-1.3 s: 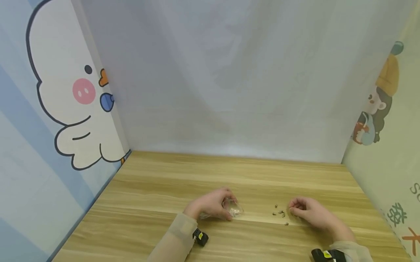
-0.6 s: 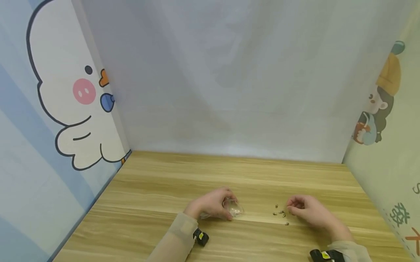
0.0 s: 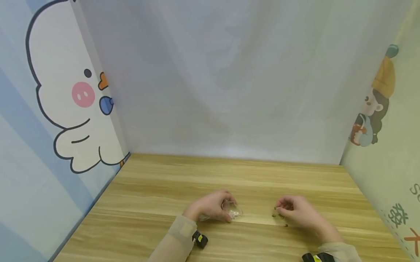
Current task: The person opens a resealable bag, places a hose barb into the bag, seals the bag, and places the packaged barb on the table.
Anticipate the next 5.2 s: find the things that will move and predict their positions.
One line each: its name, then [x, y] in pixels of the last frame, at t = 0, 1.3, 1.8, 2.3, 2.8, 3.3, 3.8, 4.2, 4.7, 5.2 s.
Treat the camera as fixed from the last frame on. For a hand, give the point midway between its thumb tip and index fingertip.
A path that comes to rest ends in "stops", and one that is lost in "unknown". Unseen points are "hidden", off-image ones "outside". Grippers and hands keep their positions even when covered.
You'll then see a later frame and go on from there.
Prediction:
tiny metal hose barb: [276, 208] [239, 211] [238, 211] [236, 210] [233, 214] stops
right hand: [269, 205] [236, 208] [236, 208] [234, 207] [233, 204] [233, 204] [237, 202] [240, 202] [249, 199] [273, 201]

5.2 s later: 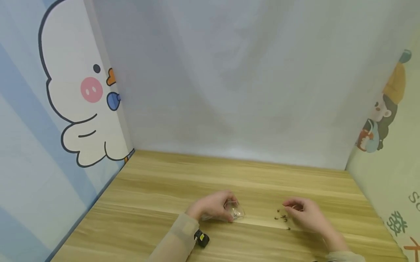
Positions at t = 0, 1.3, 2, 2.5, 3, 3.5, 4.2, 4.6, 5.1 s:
right hand: [276, 203] [281, 222] [281, 223] [282, 224] [282, 225] [283, 225] [284, 222] [284, 221] [279, 220]

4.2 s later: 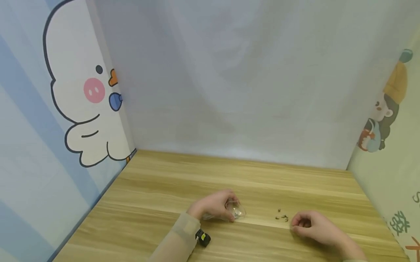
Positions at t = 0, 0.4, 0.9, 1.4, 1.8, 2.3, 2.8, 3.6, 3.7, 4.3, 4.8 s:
tiny metal hose barb: [291, 229] [291, 226] [288, 224] [269, 224] [256, 219] [242, 213] [242, 214] [241, 213] [242, 213] [239, 215] hidden
right hand: [285, 222] [285, 220] [280, 219] [265, 219] [252, 215] [239, 209] [240, 209] [238, 209] stops

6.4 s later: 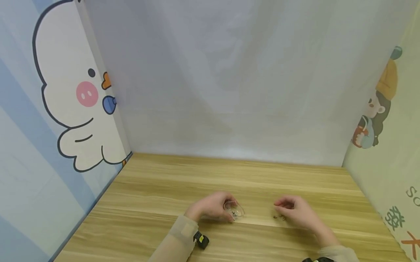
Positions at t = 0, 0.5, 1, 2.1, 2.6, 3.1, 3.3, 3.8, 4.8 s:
tiny metal hose barb: [285, 218] [285, 218] [285, 218] [284, 219] [285, 220] [285, 221] [285, 221] [286, 220] [273, 218]
right hand: [268, 203] [277, 211] [277, 215] [278, 216] [278, 217] [279, 218] [278, 217] [278, 216] [267, 213]

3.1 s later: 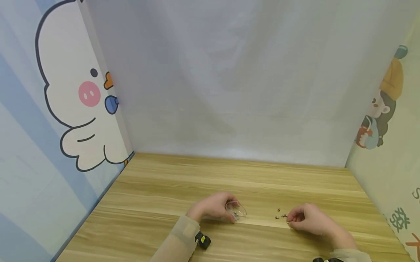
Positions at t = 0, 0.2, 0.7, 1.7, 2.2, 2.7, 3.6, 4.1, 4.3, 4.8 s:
tiny metal hose barb: [288, 222] [288, 222] [288, 221] [275, 219] [263, 216] [255, 214] [245, 211] [242, 211] [242, 211] [239, 213]
right hand: [281, 218] [281, 218] [281, 217] [269, 214] [259, 213] [252, 211] [242, 208] [240, 208] stops

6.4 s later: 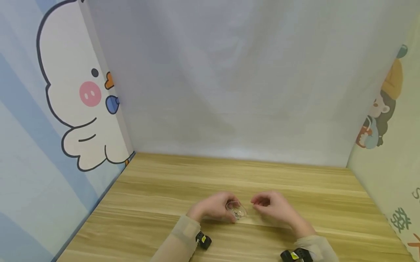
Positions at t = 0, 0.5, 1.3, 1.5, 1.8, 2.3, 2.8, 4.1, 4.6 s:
right hand: [248, 201] [258, 198] [274, 203] [275, 205] [277, 206] [278, 210] stops

